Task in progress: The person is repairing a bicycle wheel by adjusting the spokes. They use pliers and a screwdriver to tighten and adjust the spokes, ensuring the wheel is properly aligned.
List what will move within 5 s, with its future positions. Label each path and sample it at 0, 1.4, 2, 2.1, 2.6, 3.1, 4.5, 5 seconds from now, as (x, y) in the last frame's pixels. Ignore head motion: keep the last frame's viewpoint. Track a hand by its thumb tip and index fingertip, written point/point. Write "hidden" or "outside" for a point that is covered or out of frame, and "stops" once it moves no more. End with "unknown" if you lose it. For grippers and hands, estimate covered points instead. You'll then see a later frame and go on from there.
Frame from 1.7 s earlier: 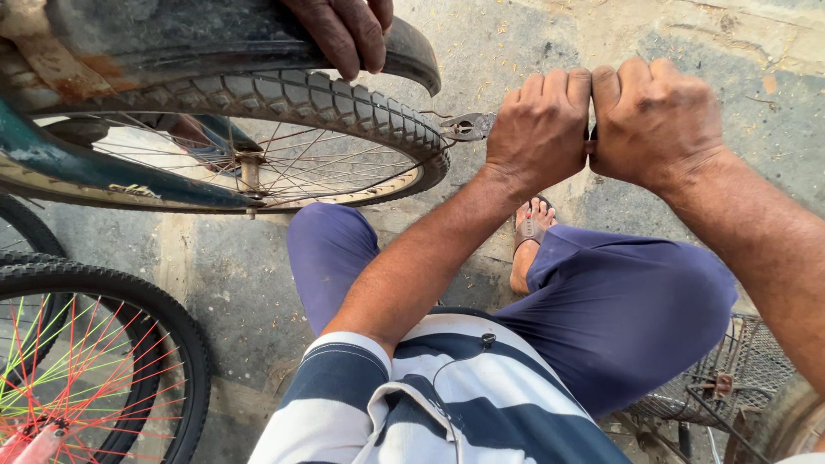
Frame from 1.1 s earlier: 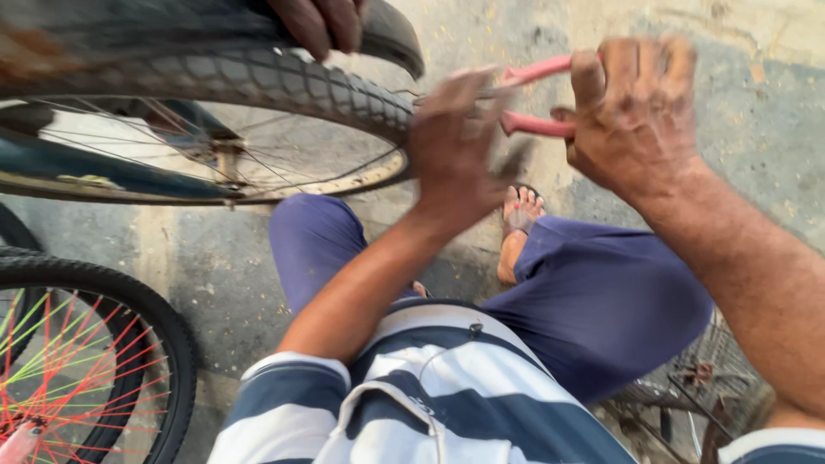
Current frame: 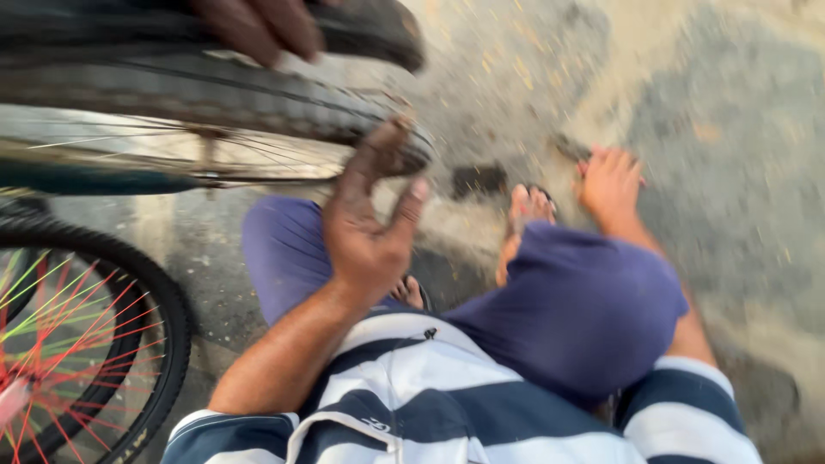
red-handled pliers: (586, 159) (554, 166) stops
left hand: (421, 183)/(391, 131) (430, 181)/(373, 122) (443, 187)/(396, 148) (443, 188)/(395, 148) (438, 188)/(387, 148) (432, 188)/(380, 143) (382, 123)/(368, 88) (375, 102)/(353, 79)
right hand: (565, 180)/(595, 148) (402, 110)/(391, 95) (400, 93)/(386, 82) (401, 94)/(386, 85) (403, 98)/(386, 97) (381, 97)/(374, 92) (399, 101)/(387, 64) (390, 92)/(368, 84)

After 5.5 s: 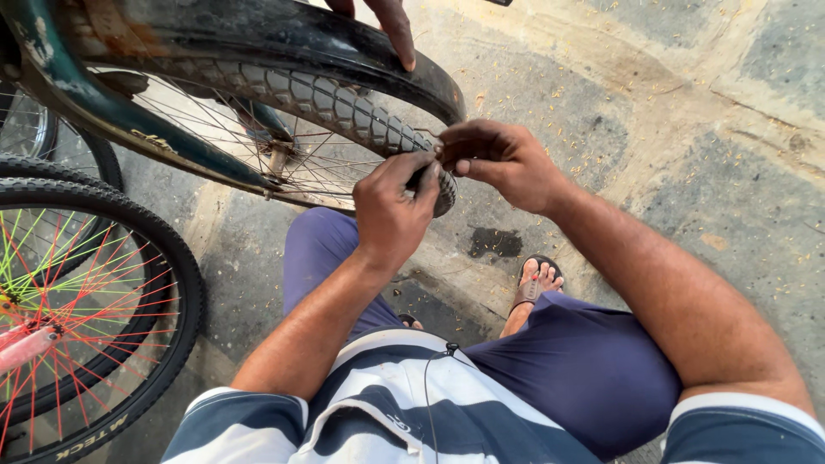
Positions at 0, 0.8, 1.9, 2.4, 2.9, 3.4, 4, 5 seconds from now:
left hand: (435, 168)/(431, 154) (466, 197)/(428, 137) (472, 200)/(457, 148) (472, 203)/(457, 151) (479, 208)/(464, 155) (474, 208)/(463, 156) (450, 213)/(443, 163) (422, 166)/(418, 149)
right hand: (459, 166)/(443, 138) (467, 158)/(463, 144) (468, 162)/(463, 150) (467, 160)/(465, 148) (473, 162)/(478, 150) (470, 154)/(479, 152) (457, 179)/(459, 164) (592, 285)/(613, 295)

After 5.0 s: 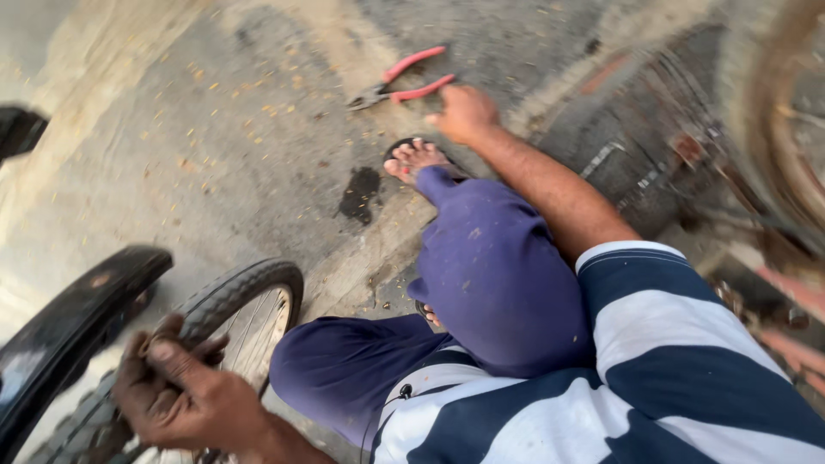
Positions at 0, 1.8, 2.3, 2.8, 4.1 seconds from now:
left hand: (155, 346)/(139, 336) (793, 15)/outside unknown
right hand: (416, 117)/(435, 96) outside (666, 389)/(684, 370) outside outside

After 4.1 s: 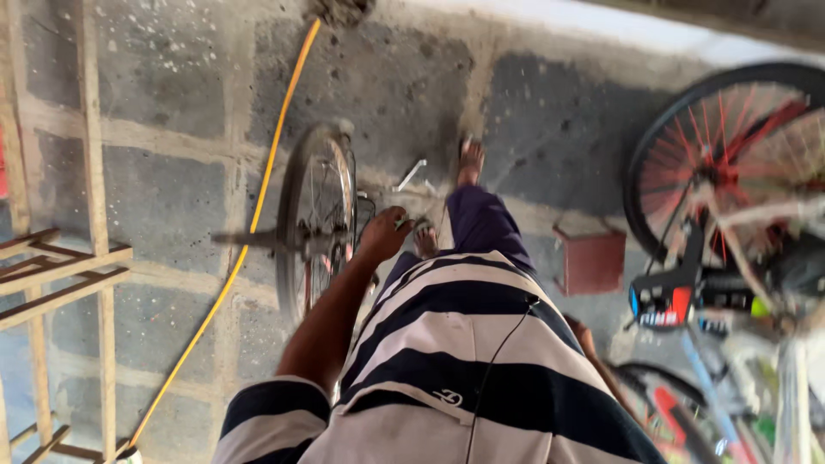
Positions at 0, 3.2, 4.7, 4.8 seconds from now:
red-handled screwdriver: hidden outside (462, 168) (462, 192)
left hand: (423, 216)/(410, 202) outside (611, 117)/(596, 118) (633, 137)/(611, 132)

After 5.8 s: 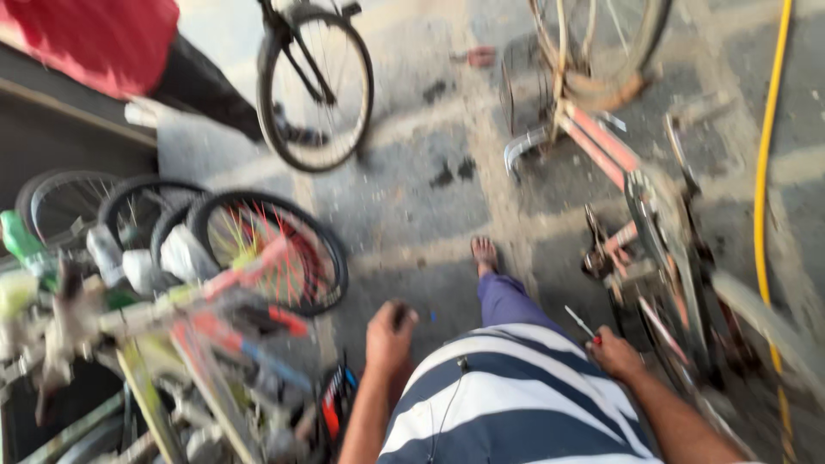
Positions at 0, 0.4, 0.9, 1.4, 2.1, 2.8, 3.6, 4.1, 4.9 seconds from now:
red-handled screwdriver: (589, 333) (541, 186) (521, 114) (459, 25) (402, 32) (375, 8) stops
left hand: (413, 312)/(405, 305) (368, 229)/(355, 230) (345, 64)/(339, 74) (347, 56)/(348, 71) (359, 7)/(339, 17) (369, 11)/(343, 21) (365, 13)/(341, 24) (370, 12)/(343, 21) (374, 12)/(343, 18)
right hand: (569, 331)/(588, 328) (511, 151)/(523, 154) (464, 50)/(484, 52) outside outside outside outside (368, 0)/outside (371, 2)/outside

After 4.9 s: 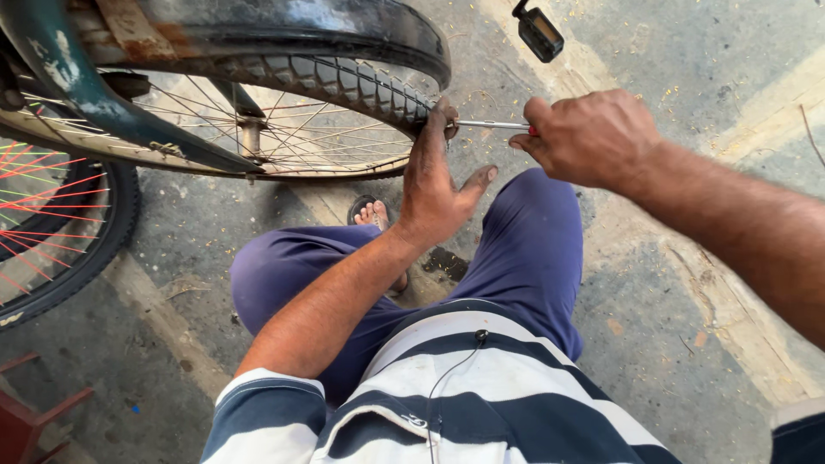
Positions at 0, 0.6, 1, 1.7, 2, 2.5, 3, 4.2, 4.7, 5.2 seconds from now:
red-handled screwdriver: (522, 126) (502, 128) (579, 134) (575, 231) (573, 266) (571, 303) stops
small metal nut: hidden hidden hidden hidden hidden hidden hidden (470, 192) (453, 185) (466, 163)
left hand: (492, 170)/(440, 101) (489, 176)/(436, 105) (453, 174)/(412, 119) (455, 186)/(424, 131) (459, 191)/(435, 141) (406, 199)/(390, 153) (362, 183)/(362, 174) (468, 196)/(467, 183) (445, 191)/(447, 176) (452, 190)/(441, 155)
right hand: (519, 144)/(559, 130) (505, 129)/(546, 136) (560, 140)/(583, 142) (561, 263)/(587, 261) (535, 240)/(545, 234) (544, 246)/(549, 239) (504, 339)/(506, 335) (478, 200)/(478, 189) (459, 200)/(463, 190) (473, 165)/(473, 153)

